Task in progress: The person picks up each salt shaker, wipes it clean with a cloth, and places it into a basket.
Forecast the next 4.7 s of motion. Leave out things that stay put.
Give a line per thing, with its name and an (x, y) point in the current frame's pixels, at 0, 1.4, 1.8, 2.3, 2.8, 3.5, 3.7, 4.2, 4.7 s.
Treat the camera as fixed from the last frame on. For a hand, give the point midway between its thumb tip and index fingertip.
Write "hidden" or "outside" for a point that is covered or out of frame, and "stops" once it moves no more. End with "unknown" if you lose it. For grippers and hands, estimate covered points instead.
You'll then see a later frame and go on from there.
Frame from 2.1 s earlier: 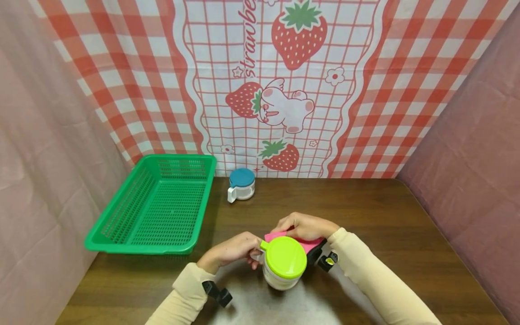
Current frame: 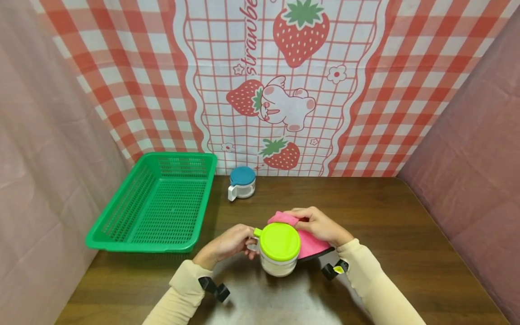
salt shaker with lime green lid: (279, 249) (273, 229) (270, 225) (268, 223) (266, 221) (265, 219) (263, 218) (263, 219) (263, 222)
pink cleaning cloth: (306, 239) (305, 233) (302, 234) (300, 235) (301, 237) (305, 244) (309, 246) (313, 239) (313, 232)
left hand: (256, 238) (251, 226) stops
right hand: (289, 219) (298, 209) (298, 209) (297, 211) (298, 214) (297, 222) (299, 225) (303, 217) (305, 213)

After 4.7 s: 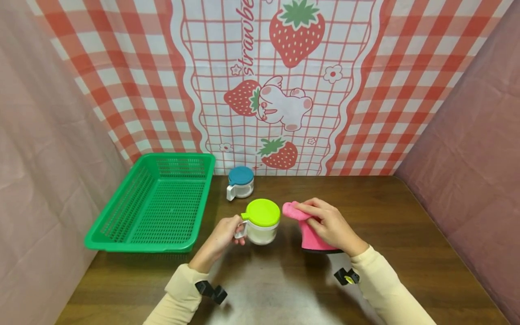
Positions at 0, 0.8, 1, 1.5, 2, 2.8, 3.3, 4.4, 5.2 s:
salt shaker with lime green lid: (262, 221) (264, 225) (264, 225) (265, 227) (264, 230) (267, 233) (269, 237) (270, 235) (267, 232)
pink cleaning cloth: (311, 230) (298, 214) (297, 216) (296, 219) (292, 224) (289, 227) (289, 229) (298, 230) (301, 231)
left hand: (246, 226) (249, 227) (249, 228) (252, 229) (253, 230) (256, 236) (258, 239) (254, 237) (252, 232)
right hand: (303, 211) (294, 214) (291, 218) (291, 221) (286, 224) (281, 225) (280, 222) (288, 216) (292, 217)

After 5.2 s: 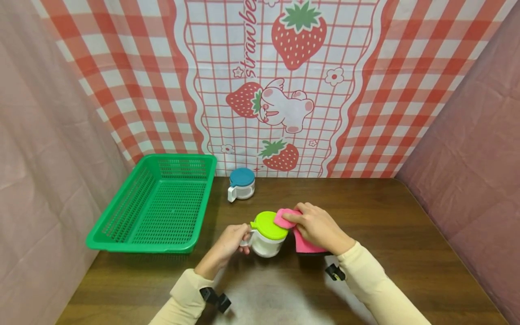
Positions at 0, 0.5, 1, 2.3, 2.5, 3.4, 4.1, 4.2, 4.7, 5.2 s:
pink cleaning cloth: (301, 233) (302, 234) (300, 237) (289, 238) (288, 238) (289, 232) (298, 233) (299, 234) (300, 235) (300, 238)
right hand: (292, 219) (292, 221) (290, 224) (279, 229) (278, 228) (284, 220) (290, 220) stops

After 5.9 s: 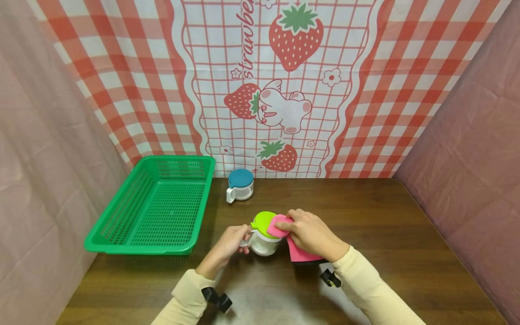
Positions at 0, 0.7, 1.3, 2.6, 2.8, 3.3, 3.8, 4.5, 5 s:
salt shaker with lime green lid: (265, 233) (266, 235) (269, 239) (270, 242) (270, 241) (268, 234) (267, 229) (264, 224) (261, 222)
pink cleaning cloth: (296, 240) (292, 241) (287, 239) (292, 236) (294, 236) (300, 239) (303, 243) (308, 245) (311, 244)
left hand: (254, 233) (257, 237) (259, 242) (258, 244) (257, 243) (255, 237) (254, 234) (252, 232) (249, 231)
right hand: (286, 227) (283, 227) (278, 228) (284, 222) (287, 222) (291, 222) (295, 222) (302, 224) (304, 224)

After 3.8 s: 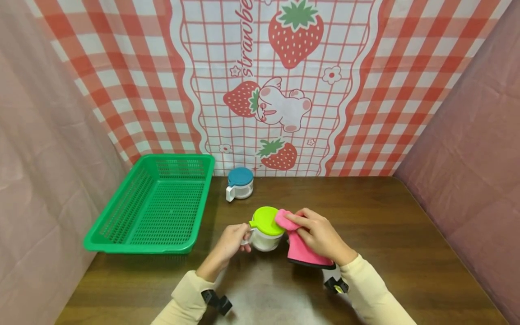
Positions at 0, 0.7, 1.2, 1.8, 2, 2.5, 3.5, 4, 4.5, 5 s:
salt shaker with lime green lid: (266, 228) (264, 223) (261, 221) (258, 217) (257, 216) (255, 211) (240, 183) (225, 169) (211, 159) (196, 156)
pink cleaning cloth: (303, 242) (308, 244) (310, 243) (314, 246) (316, 245) (318, 245) (321, 244) stops
left hand: (253, 233) (252, 231) (248, 230) (245, 226) (244, 225) (241, 220) (226, 192) (215, 179) (200, 169) (187, 166)
right hand: (295, 220) (302, 223) (304, 223) (307, 224) (308, 224) (311, 224) (314, 223) (316, 223) stops

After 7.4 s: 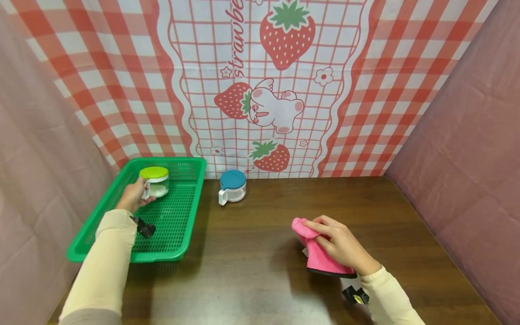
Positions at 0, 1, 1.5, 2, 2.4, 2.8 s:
left hand: (154, 182) (152, 191) (146, 197) (139, 191) (140, 184) (151, 168)

